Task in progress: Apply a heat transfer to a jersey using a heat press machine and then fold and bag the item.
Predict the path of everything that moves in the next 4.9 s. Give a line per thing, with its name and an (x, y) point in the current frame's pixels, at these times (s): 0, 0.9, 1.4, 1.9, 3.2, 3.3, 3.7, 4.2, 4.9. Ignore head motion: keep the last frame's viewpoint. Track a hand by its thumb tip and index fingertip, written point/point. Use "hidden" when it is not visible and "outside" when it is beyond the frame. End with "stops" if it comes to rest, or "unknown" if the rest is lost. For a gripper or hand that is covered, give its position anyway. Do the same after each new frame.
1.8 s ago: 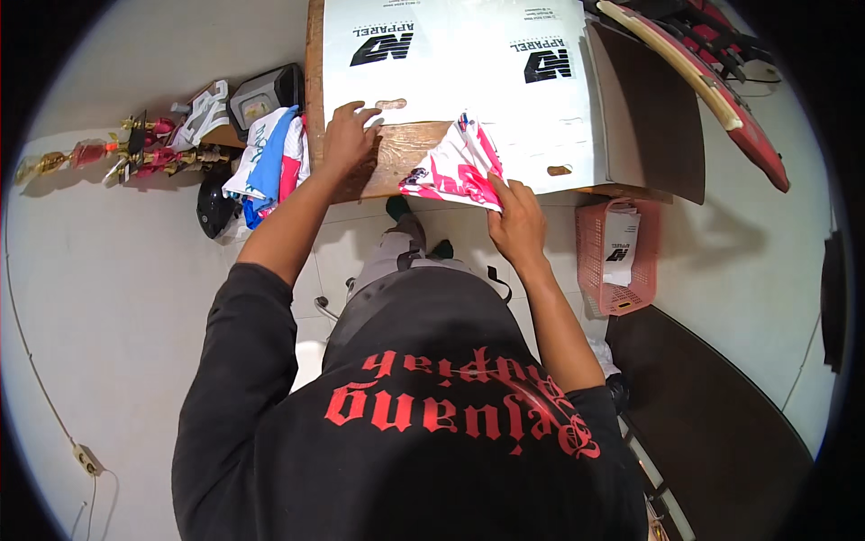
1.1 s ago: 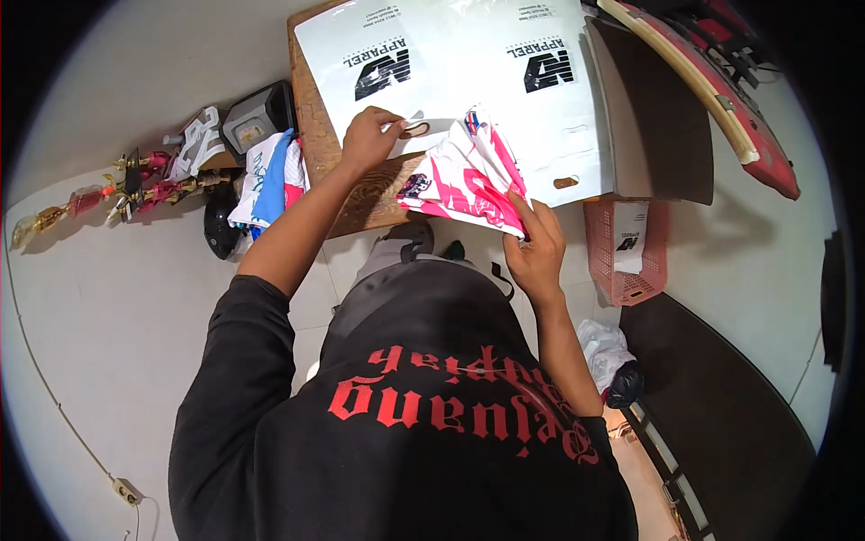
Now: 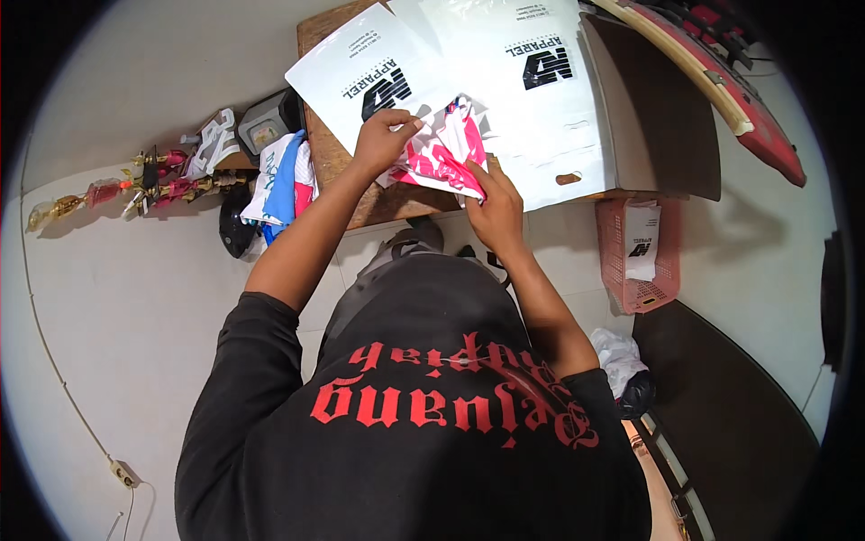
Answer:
folded pink and white jersey: (446, 153) (432, 125) (430, 121) (441, 138) (410, 90) (404, 82) (397, 66) (384, 48) (374, 54)
white plastic apparel bag with black logo: (381, 84) (384, 74) (390, 67) (403, 70) (396, 65) (391, 63) (387, 55) (386, 61) (382, 83)
left hand: (419, 125)/(413, 121) (420, 122)/(421, 114) (422, 127)/(423, 117) (430, 128)/(429, 123) (437, 128)/(442, 123) (436, 124)/(441, 119) (431, 119)/(434, 115) (423, 136)/(428, 128) (369, 164)/(360, 140)
right hand: (475, 193)/(471, 161) (443, 149)/(441, 118) (425, 141)/(442, 122) (457, 148)/(479, 115) (436, 146)/(437, 129) (437, 141)/(437, 125) (404, 120)/(404, 105) (427, 143)/(428, 129) (464, 135)/(478, 124)

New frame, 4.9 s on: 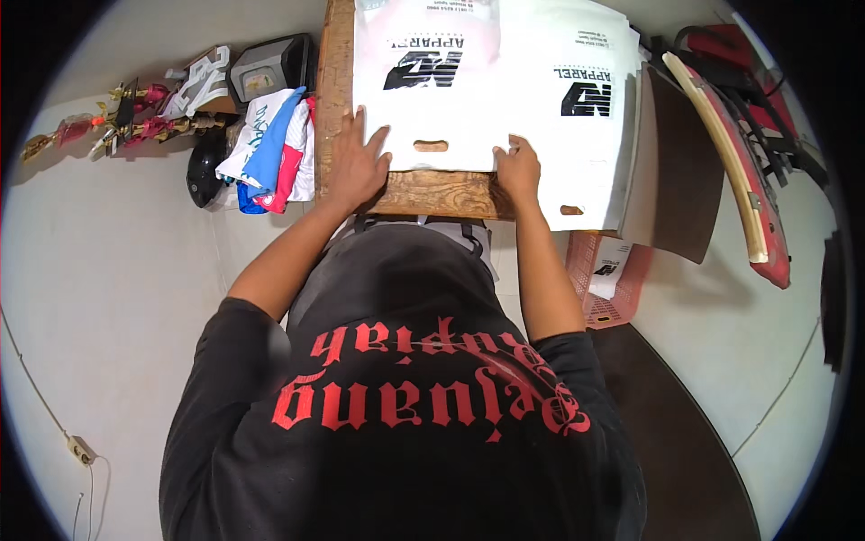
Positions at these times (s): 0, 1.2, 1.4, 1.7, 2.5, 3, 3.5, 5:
folded pink and white jersey: (430, 34) (443, 79) (442, 16) outside hidden hidden (419, 37) (375, 83)
white plastic apparel bag with black logo: (426, 68) (464, 25) outside (450, 20) (436, 56) (432, 66) (426, 60) (434, 81)
right hand: (495, 148)/(510, 138) (675, 2)/outside (677, 1)/outside (549, 103)/(554, 126) (458, 27)/(472, 2) (443, 23)/outside (467, 89)/(477, 68) (508, 82)/(511, 58)

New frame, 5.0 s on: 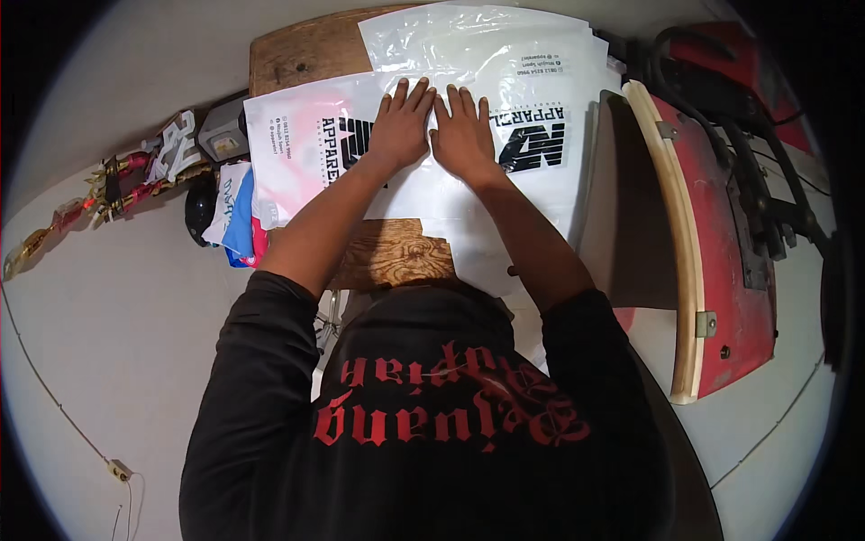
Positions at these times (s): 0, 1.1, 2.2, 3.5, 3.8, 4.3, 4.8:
folded pink and white jersey: (308, 146) (314, 148) (306, 191) (625, 346) (666, 349) (670, 331) (628, 281)
white plastic apparel bag with black logo: (354, 146) (349, 142) (346, 186) (638, 358) (668, 362) (667, 344) (628, 292)
left hand: (427, 124)/(433, 89) (264, 169)/(247, 159) (255, 198)/(261, 188) (601, 325)/(601, 303) (665, 325)/(663, 313) (678, 304)/(677, 292) (635, 258)/(633, 251)
right hand: (438, 128)/(440, 96) (444, 134)/(460, 131) (450, 166)/(466, 160) (667, 377)/(667, 373) (677, 389)/(678, 387) (659, 378)/(658, 377) (624, 317)/(621, 318)

